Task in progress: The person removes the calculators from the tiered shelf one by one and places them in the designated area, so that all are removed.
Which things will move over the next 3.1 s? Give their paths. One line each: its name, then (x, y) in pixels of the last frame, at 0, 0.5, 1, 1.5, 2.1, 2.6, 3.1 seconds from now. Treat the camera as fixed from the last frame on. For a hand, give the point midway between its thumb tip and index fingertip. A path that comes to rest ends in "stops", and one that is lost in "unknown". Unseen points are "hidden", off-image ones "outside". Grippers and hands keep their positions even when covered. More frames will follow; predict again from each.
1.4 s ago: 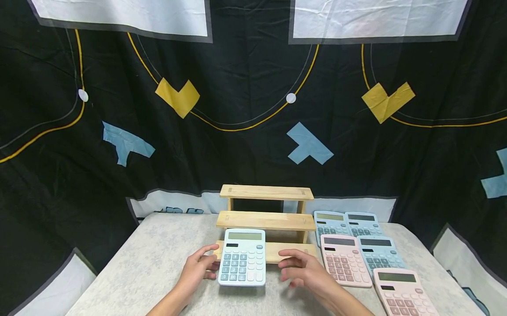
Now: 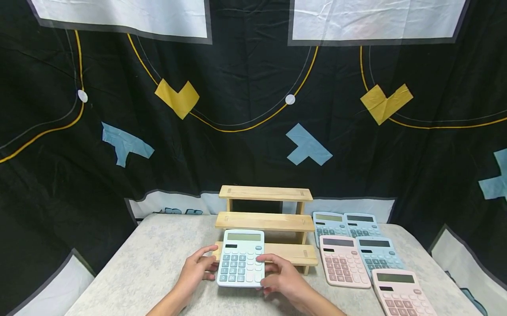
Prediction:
light blue calculator: (242, 258) (242, 259) (242, 261) (249, 262) (261, 264) (273, 266) (287, 273)
right hand: (252, 269) (252, 270) (253, 271) (261, 272) (273, 273) (286, 277) (301, 282)

